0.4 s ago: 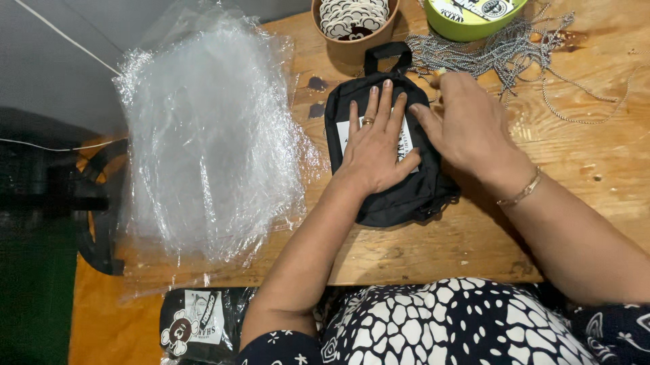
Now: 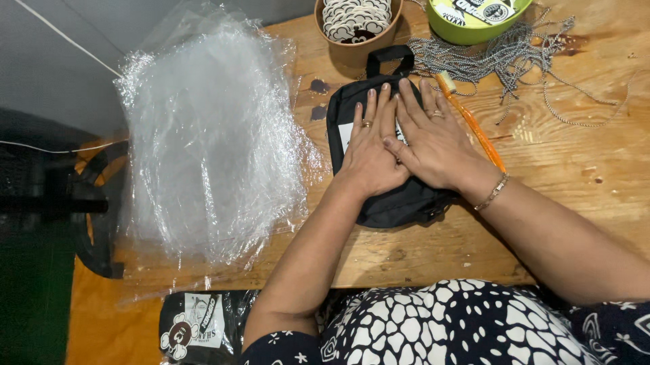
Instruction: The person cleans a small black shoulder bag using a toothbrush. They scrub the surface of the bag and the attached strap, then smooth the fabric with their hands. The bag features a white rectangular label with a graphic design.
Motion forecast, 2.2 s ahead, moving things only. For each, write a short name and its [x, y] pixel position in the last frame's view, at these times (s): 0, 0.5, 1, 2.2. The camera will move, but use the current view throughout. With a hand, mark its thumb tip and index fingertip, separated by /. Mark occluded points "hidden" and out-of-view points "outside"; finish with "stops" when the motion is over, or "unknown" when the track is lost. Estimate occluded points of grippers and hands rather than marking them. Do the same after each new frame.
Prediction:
left hand: [412, 157]/[396, 99] [407, 156]/[383, 99] stops
right hand: [382, 145]/[396, 99] [385, 139]/[398, 95] [383, 139]/[410, 86] [372, 152]/[385, 107]

